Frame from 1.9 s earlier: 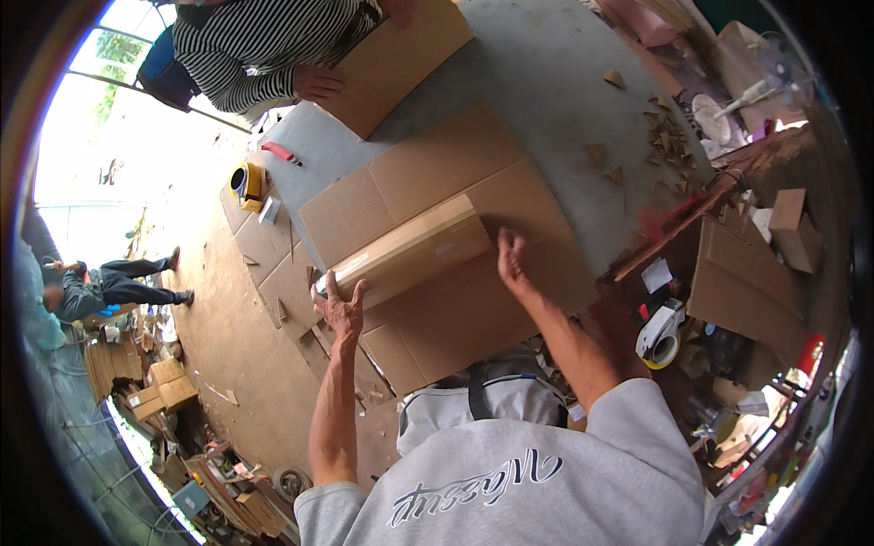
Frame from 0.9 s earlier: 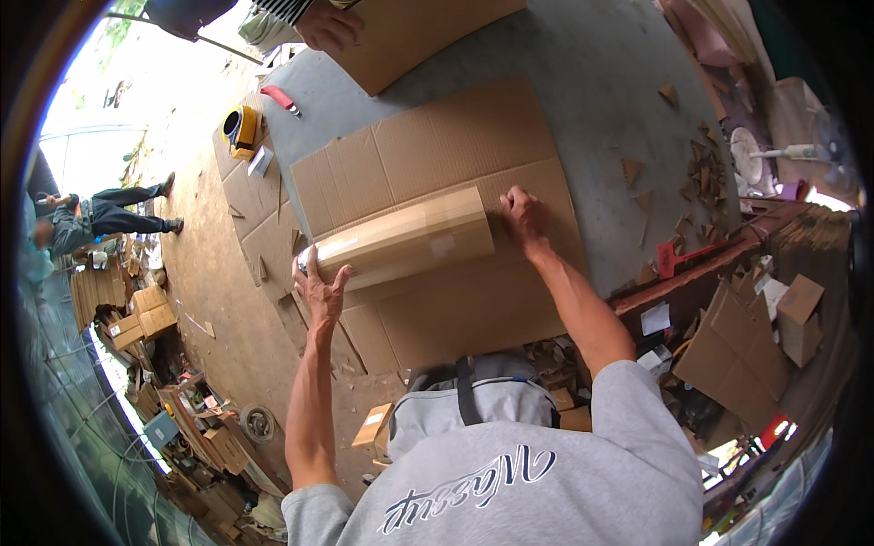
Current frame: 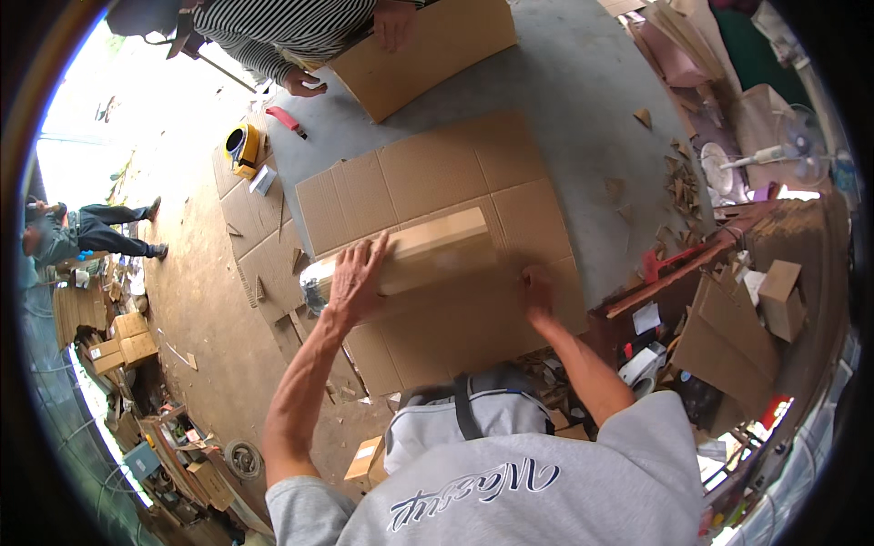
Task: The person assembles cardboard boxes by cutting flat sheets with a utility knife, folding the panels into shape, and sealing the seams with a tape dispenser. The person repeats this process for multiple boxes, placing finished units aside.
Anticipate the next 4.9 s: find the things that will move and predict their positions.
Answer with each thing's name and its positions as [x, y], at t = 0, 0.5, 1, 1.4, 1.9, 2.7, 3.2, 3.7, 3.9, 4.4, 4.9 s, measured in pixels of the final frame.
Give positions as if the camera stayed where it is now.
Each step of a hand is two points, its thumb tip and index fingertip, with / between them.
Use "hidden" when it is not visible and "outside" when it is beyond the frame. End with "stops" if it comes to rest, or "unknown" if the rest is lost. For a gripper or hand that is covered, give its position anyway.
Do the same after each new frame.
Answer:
taped cardboard tube: [407, 255] [202, 350] [245, 362] stops
red and black utility knife: [637, 340] [637, 340] [637, 340] [633, 341] [627, 342] [508, 252] [507, 245] [502, 154] [497, 144] [498, 123] [495, 152]
left hand: [388, 297]/[381, 233] [285, 323]/[245, 316] [306, 339]/[290, 329] [367, 342]/[360, 325] [425, 307]/[425, 289] [415, 260]/[400, 234] [417, 260]/[402, 234] [421, 261]/[403, 235] stops
right hand: [523, 275]/[525, 277] [504, 329]/[503, 329] [530, 363]/[532, 363] [621, 328]/[642, 323] [627, 337]/[632, 331] [503, 235]/[500, 248] [505, 236]/[501, 239] [490, 165]/[508, 156] [484, 154]/[503, 145] [483, 109]/[489, 111] [487, 139]/[477, 126]

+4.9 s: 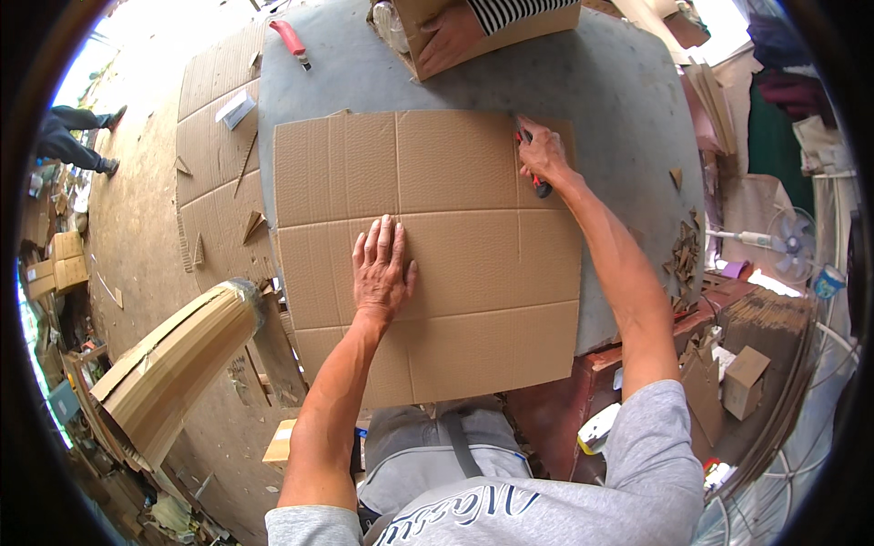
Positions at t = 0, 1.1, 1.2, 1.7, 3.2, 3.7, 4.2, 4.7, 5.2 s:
red and black utility knife: [531, 161] [537, 173] [539, 183] [545, 242] [538, 298] [537, 297] [535, 321] [534, 347] [533, 370]
left hand: [412, 264]/[399, 226] [475, 292]/[467, 255] [475, 291]/[466, 254] [474, 289]/[465, 251] [474, 284]/[466, 247] unknown
right hand: [526, 142]/[516, 123] [533, 157]/[519, 139] [535, 168]/[522, 147] [537, 219]/[528, 200] [537, 268]/[533, 243] [531, 262]/[530, 249] [531, 287]/[529, 272] [531, 313]/[530, 292] [530, 339]/[529, 318]

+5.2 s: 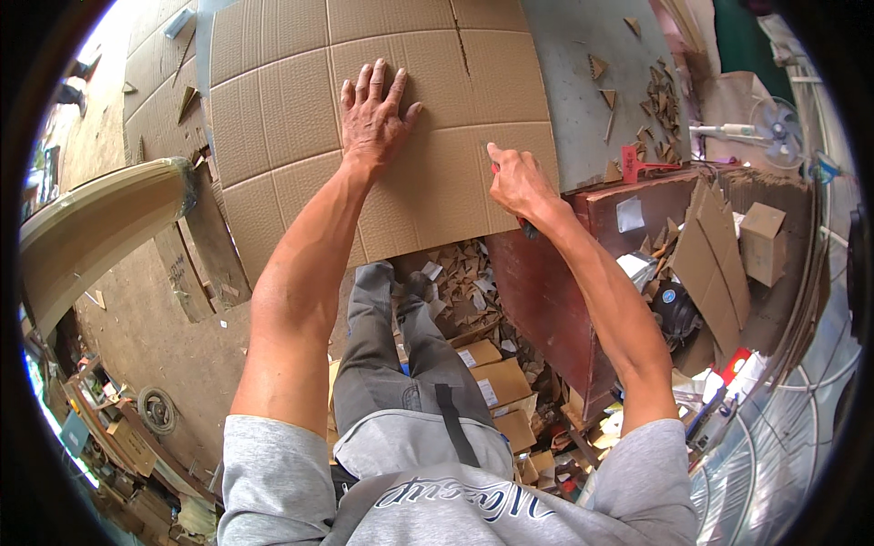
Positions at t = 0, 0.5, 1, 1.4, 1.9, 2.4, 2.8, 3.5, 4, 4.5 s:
creased cardboard sheet: [382, 102] [382, 102] [382, 102] [382, 102] [382, 102] [381, 101] [371, 99] [383, 104] [346, 103] [384, 106]
red and black utility knife: [511, 195] [514, 220] [511, 222] [519, 353] [642, 218] hidden hidden hidden [632, 225] hidden
right hand: [501, 170]/[495, 149] [506, 194]/[502, 179] [504, 207]/[501, 191] [516, 351]/[517, 345] [620, 215]/[641, 203] [525, 108]/[533, 107] [500, 131]/[479, 131] [513, 131]/[530, 138] [376, 134]/[424, 80] [624, 179]/[629, 178]

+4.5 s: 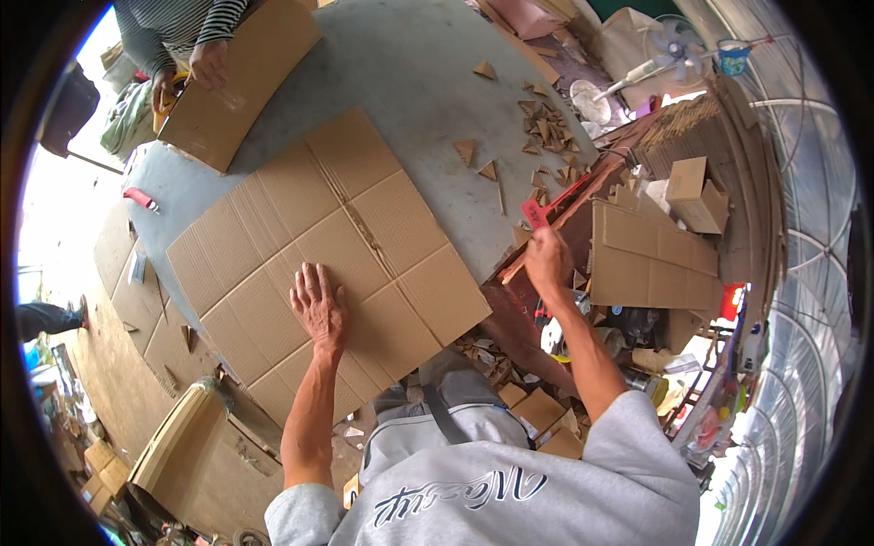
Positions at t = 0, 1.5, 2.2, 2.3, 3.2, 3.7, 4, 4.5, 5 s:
red and black utility knife: hidden [326, 159] [370, 230] [377, 240] [421, 319] [430, 345] [439, 347] [499, 347] [559, 287]
left hand: [338, 292]/[319, 267] [330, 269]/[309, 242] [328, 263]/[307, 239] [327, 263]/[306, 239] [327, 261]/[307, 237] [328, 260]/[308, 236] [328, 261]/[309, 236] [325, 262]/[307, 237] [319, 264]/[297, 241]
right hand: [528, 243]/[533, 238] [341, 155]/[341, 150] [374, 214]/[378, 205] [381, 221]/[384, 213] [431, 303]/[421, 282] [437, 325]/[428, 304] [450, 339]/[440, 317] [509, 346]/[511, 322] [474, 256]/[488, 235]

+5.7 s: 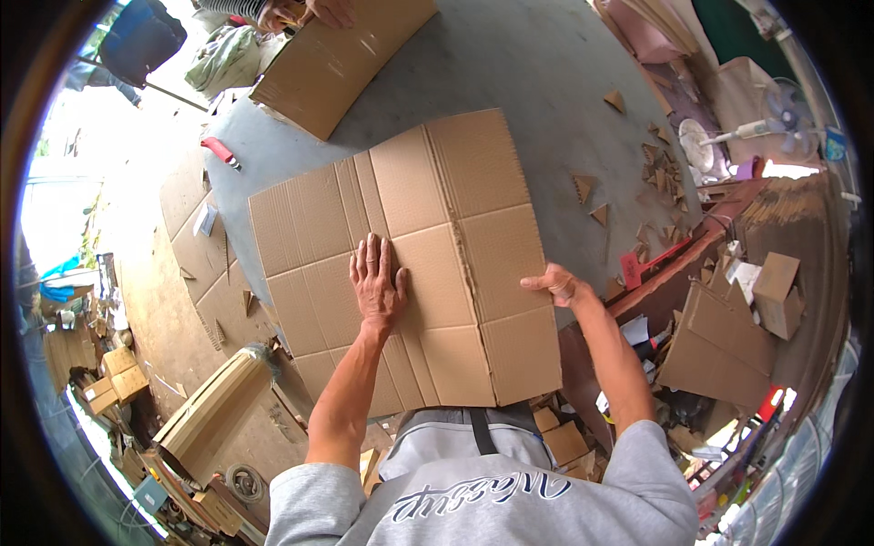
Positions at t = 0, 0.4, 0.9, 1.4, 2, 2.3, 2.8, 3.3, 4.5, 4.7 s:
creased cardboard sheet: [410, 270] [410, 271] [411, 287] [401, 292] [391, 300] [377, 288] [367, 290] [360, 286] [374, 327] [368, 328]
narrow cardboard strip: hidden hidden hidden hidden [506, 267] [503, 269] [506, 273] [506, 281] [586, 242] [586, 242]
left hand: [401, 271]/[383, 241] [417, 159]/[410, 129] [462, 135]/[456, 137] [421, 143]/[410, 148] [426, 217]/[414, 187] [428, 217]/[414, 188] [433, 218]/[420, 189] [436, 219]/[425, 189] [378, 346]/[343, 327] [376, 360]/[335, 343]
right hand: [524, 272]/[514, 262] [520, 202]/[518, 197] [472, 157]/[475, 132] [499, 150]/[498, 123] [489, 192]/[496, 192] [488, 193]/[515, 199] [499, 202]/[525, 210] [500, 204]/[517, 208] [421, 314]/[412, 276] [448, 275]/[448, 234]

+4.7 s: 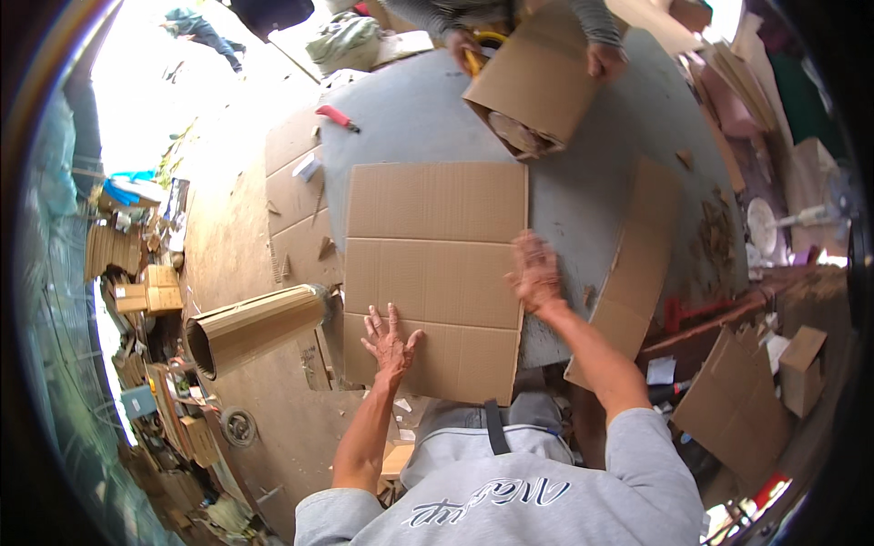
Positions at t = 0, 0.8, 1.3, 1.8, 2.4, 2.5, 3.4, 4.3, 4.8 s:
taped cardboard tube: [254, 328] [260, 321] [383, 304] [406, 266] [400, 253] [399, 251] [366, 274] [327, 311] [327, 311]
creased cardboard sheet: [436, 280] [343, 288] [343, 288] [343, 288] [343, 288] [343, 288] [345, 298] [377, 330] [386, 345]
left hand: [421, 335]/[389, 309] [331, 335]/[333, 332] [335, 285]/[347, 284] [360, 252]/[364, 242] [416, 289]/[414, 237] [419, 288]/[422, 239] [427, 285]/[429, 251] [442, 376]/[457, 383] [450, 388]/[462, 396]
right hand: [510, 276]/[519, 240] [223, 378]/[194, 355] [456, 331]/[481, 305] [510, 285]/[529, 283] [513, 241]/[528, 227] [506, 227]/[518, 210] [428, 252]/[417, 231] [440, 258]/[427, 238] [440, 272]/[427, 256]

